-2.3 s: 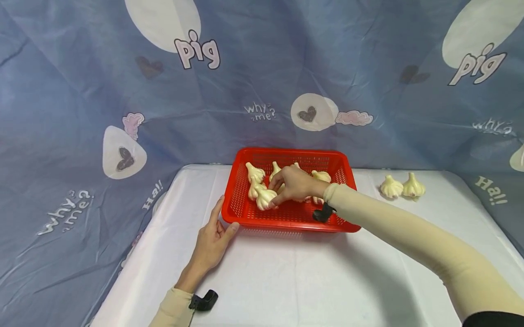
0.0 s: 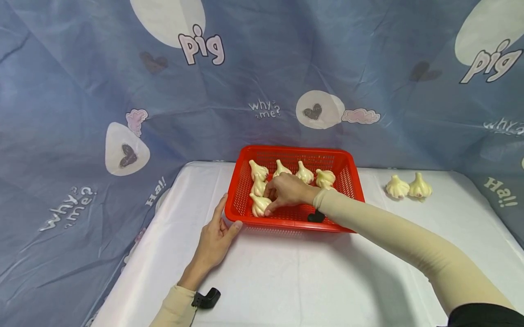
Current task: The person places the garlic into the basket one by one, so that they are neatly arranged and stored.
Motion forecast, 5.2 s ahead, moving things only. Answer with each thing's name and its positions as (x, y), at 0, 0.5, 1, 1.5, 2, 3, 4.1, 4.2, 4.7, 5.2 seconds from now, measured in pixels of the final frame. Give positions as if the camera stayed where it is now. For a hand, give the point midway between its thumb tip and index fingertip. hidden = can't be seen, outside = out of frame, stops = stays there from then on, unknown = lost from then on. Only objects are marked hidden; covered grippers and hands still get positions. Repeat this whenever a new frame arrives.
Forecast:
white garlic bulb: (397, 188) (397, 188) (397, 188) (397, 188) (397, 188) (398, 188) (396, 191) (395, 191) (395, 186) (391, 177)
right hand: (261, 208) (262, 205) (282, 186) (335, 167) (388, 172) (396, 189) (391, 192) (391, 192) (392, 187) (389, 179)

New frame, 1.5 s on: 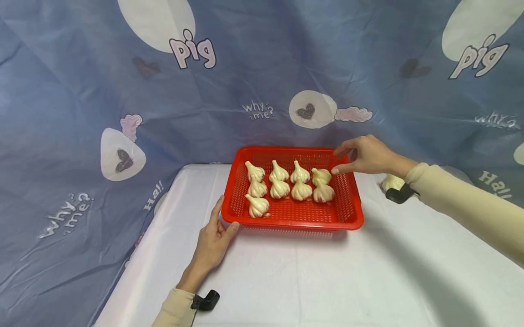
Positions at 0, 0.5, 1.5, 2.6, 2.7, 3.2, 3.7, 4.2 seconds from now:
white garlic bulb: (393, 183) (393, 183) (392, 184) (390, 188) (390, 188) (390, 183) (385, 174) (374, 170)
right hand: (329, 165) (383, 169) (392, 186) (386, 189) (387, 189) (387, 184) (384, 176) (374, 175)

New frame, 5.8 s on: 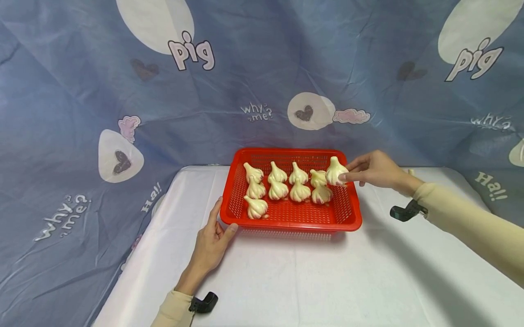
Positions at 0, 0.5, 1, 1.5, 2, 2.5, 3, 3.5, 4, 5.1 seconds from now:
white garlic bulb: (337, 173) (324, 176) (308, 182) (293, 190) (286, 199) (282, 204) (281, 207) stops
right hand: (337, 177) (325, 181) (309, 185) (294, 193) (286, 200) (280, 203) (280, 207) (281, 209) (281, 208) (321, 171)

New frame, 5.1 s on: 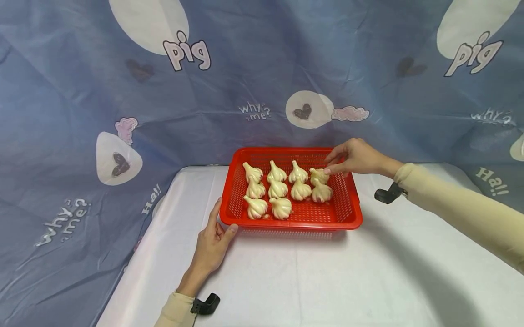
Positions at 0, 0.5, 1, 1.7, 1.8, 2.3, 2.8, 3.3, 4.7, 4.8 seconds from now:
white garlic bulb: (412, 181) (412, 181) (412, 181) (412, 181) (412, 181) (412, 180) (411, 180) (413, 181) (387, 166) (385, 164)
right hand: (320, 170) (361, 168) (401, 167) (414, 182) (413, 182) (409, 184) (406, 184) (408, 183) (388, 169) (386, 168)

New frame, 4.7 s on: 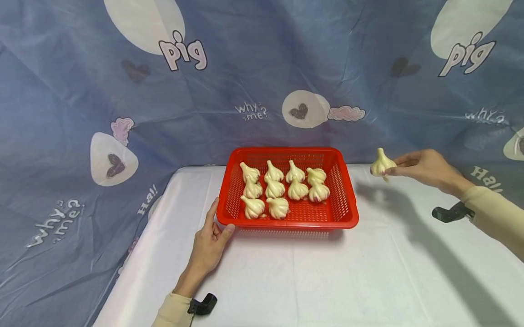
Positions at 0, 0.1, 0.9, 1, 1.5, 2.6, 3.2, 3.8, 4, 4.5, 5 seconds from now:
white garlic bulb: (382, 165) (380, 164) (355, 165) (350, 165) (332, 173) (307, 195) (302, 200) (301, 206) stops
right hand: (384, 169) (382, 167) (355, 169) (351, 169) (333, 178) (307, 197) (301, 201) (301, 206) stops

